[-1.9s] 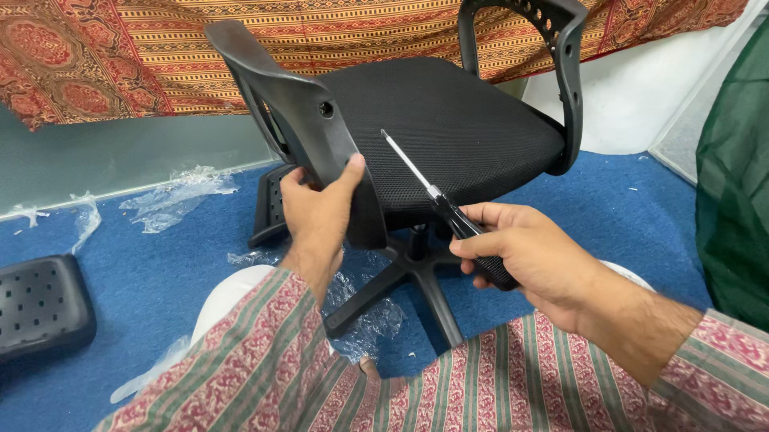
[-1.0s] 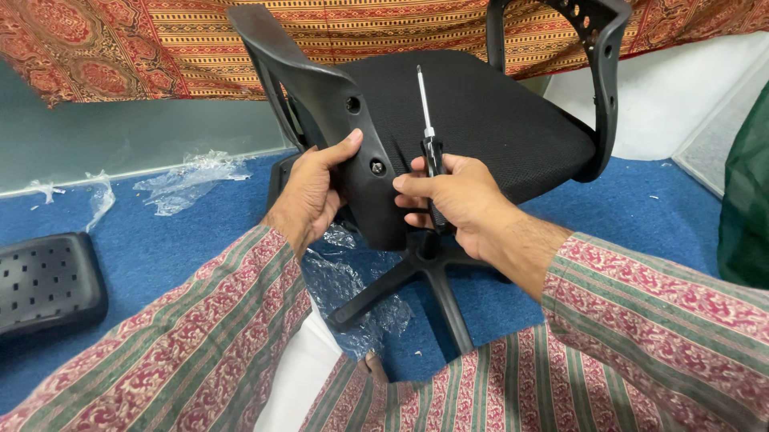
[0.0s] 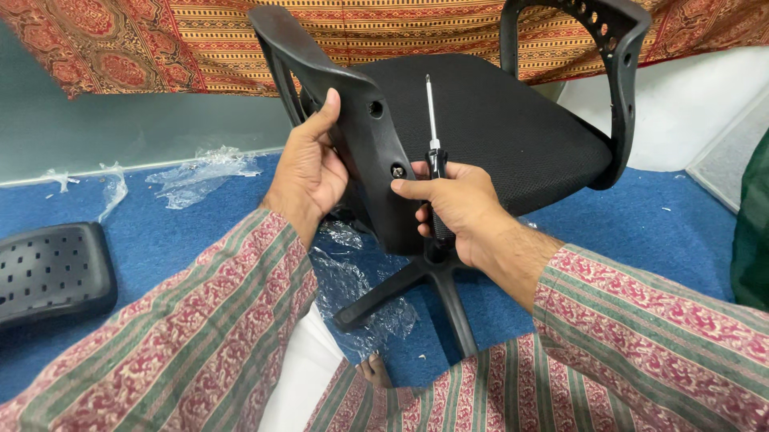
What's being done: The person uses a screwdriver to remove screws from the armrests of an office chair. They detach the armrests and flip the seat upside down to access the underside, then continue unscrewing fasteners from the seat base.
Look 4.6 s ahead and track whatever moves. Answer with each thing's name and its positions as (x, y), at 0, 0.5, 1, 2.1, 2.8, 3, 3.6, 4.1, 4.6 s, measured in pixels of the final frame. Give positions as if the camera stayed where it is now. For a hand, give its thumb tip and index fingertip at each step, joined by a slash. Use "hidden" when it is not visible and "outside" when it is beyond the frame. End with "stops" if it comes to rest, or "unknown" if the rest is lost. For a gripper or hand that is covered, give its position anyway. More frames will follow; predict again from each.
black-handled screwdriver: (436, 161) (431, 163) (428, 162) (429, 154) (436, 163) (449, 168) (570, 181) (594, 181) (653, 190)
black chair seat with armrests: (466, 132) (463, 134) (461, 134) (458, 136) (461, 139) (461, 135) (448, 141) (450, 135) (449, 135)
left hand: (332, 91)/(351, 95) (334, 87)/(359, 99) (316, 215)/(352, 215) (372, 137)/(373, 145) (373, 149)/(359, 153) (400, 145)/(336, 133) (369, 141)/(306, 126) (515, 185)/(509, 143) (485, 221)/(479, 153)
right hand: (396, 186)/(408, 176) (393, 184)/(406, 181) (390, 179)/(405, 180) (392, 163)/(407, 177) (407, 189)/(414, 182) (427, 189)/(433, 192) (540, 183)/(547, 194) (562, 185)/(564, 193) (623, 173)/(618, 186)

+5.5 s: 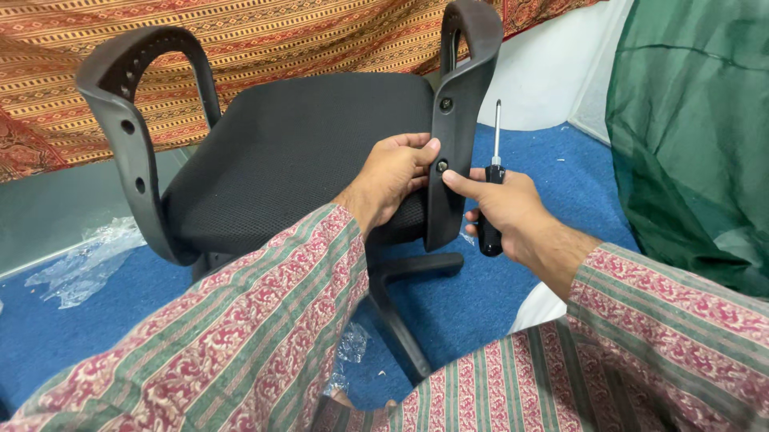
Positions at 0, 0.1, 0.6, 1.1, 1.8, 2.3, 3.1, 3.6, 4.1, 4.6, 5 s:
black-handled screwdriver: (495, 176) (500, 168) (474, 161) (474, 167) (490, 120) (477, 98) (487, 194) (479, 184) (468, 175) (506, 197) (439, 194)
black chair seat with armrests: (315, 156) (313, 156) (311, 156) (306, 156) (306, 154) (306, 156) (312, 160) (309, 159) (311, 158) (328, 181) (331, 182)
left hand: (438, 143)/(441, 140) (437, 144)/(435, 136) (435, 121)/(445, 138) (439, 105)/(447, 112) (440, 86)/(450, 105) (433, 105)/(446, 103) (438, 180)/(427, 162) (337, 202)/(303, 270) (305, 193)/(307, 216) (331, 224)/(329, 256) (315, 230)/(299, 290)
right hand: (447, 177)/(461, 180) (448, 178)/(471, 172) (439, 176)/(447, 173) (447, 180)/(449, 188) (453, 132)/(463, 122) (441, 113)/(454, 117) (460, 205)/(463, 208) (427, 191)/(479, 171) (420, 197)/(448, 180) (464, 226)/(483, 213) (427, 215)/(427, 191)

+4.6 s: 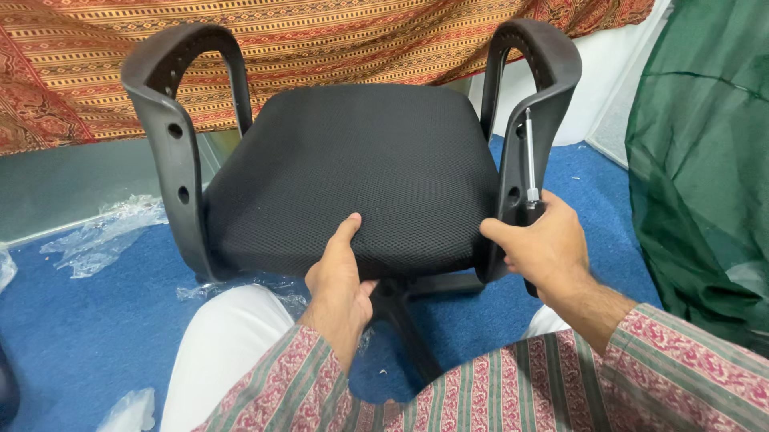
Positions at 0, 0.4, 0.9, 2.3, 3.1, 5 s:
black-handled screwdriver: (532, 204) (470, 195) (418, 222) (442, 213) (286, 79) hidden
black chair seat with armrests: (358, 174) (359, 175) (355, 174) (353, 166) (360, 194) hidden
left hand: (356, 216)/(348, 248) (341, 220)/(316, 279) (290, 214)/(302, 254) (288, 200)/(258, 240) (303, 173)/(249, 190) unknown
right hand: (488, 229)/(507, 218) (456, 214)/(457, 191) (394, 273)/(408, 200) (420, 263)/(437, 181) (207, 32)/(243, 81) unknown

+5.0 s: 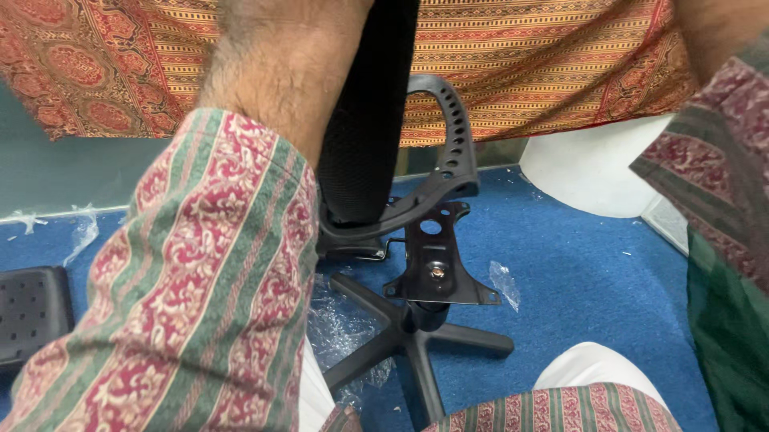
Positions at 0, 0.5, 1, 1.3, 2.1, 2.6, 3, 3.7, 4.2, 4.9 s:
black-handled screwdriver: hidden hidden outside outside (473, 188) (501, 19) outside outside outside (578, 6)
black chair seat with armrests: hidden hidden (411, 131) (405, 129) (402, 139) (389, 144) (384, 146) (403, 137) (387, 102) outside

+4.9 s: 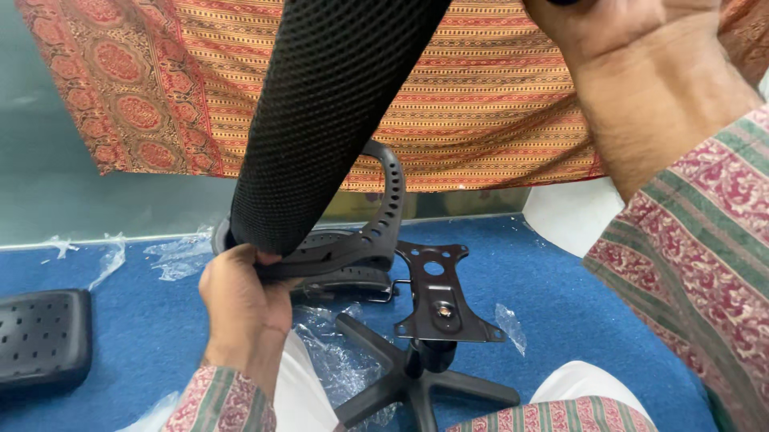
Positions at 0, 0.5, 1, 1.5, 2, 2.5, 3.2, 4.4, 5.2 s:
black-handled screwdriver: (549, 91) (575, 129) (611, 208) (589, 263) (584, 280) (569, 313) (532, 339) (486, 345) (458, 300)
black chair seat with armrests: (342, 72) (408, 134) (469, 171) (475, 205) (475, 225) (468, 246) (441, 254) (436, 264) (420, 262)
left hand: (263, 250)/(257, 235) (232, 257)/(203, 236) (280, 248)/(241, 224) (303, 253)/(265, 228) (329, 255)/(289, 235) (349, 258)/(314, 234) (334, 268)/(302, 242) (342, 300)/(308, 271) (366, 320)/(299, 356)
right hand: outside (670, 83)/(636, 96) (684, 174)/(650, 175) (670, 239)/(637, 243) (636, 258)/(619, 256) (595, 308)/(593, 302) (543, 328)/(537, 314) (458, 313)/(473, 309) (443, 352)/(466, 295)

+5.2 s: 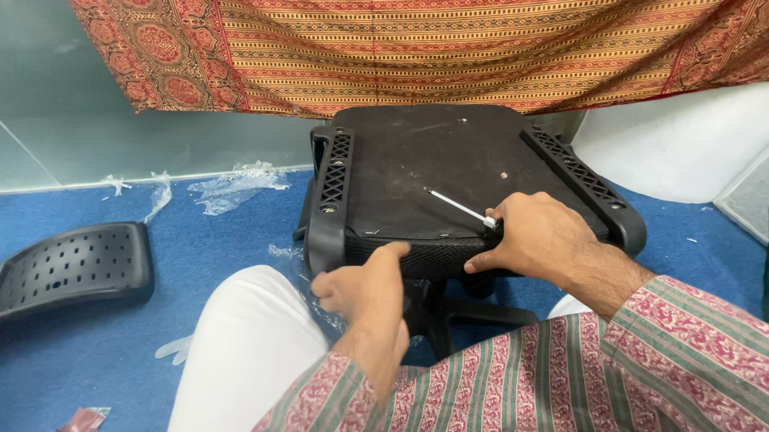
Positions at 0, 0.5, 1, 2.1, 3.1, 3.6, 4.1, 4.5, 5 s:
black-handled screwdriver: (493, 223) (493, 226) (526, 205) hidden (688, 237) (551, 251) (561, 246) (571, 251) (606, 257)
black chair seat with armrests: (451, 182) (451, 180) (447, 181) (458, 185) (489, 220) (477, 207) (474, 207) (476, 211) (497, 210)
left hand: (392, 243)/(326, 277) (402, 198)/(357, 183) (365, 192)/(354, 204) (345, 175)/(356, 183) (364, 221)/(370, 234) (403, 256)/(353, 211) (409, 255)/(350, 215) (405, 255)/(361, 233) (426, 253)/(371, 232)
right hand: (473, 275)/(502, 219) (470, 273)/(495, 216) (503, 224)/(519, 219) (593, 181)/(581, 200) (633, 209)/(657, 243) (515, 273)/(545, 235) (527, 270)/(552, 234) (539, 280)/(566, 245) (564, 283)/(594, 246)

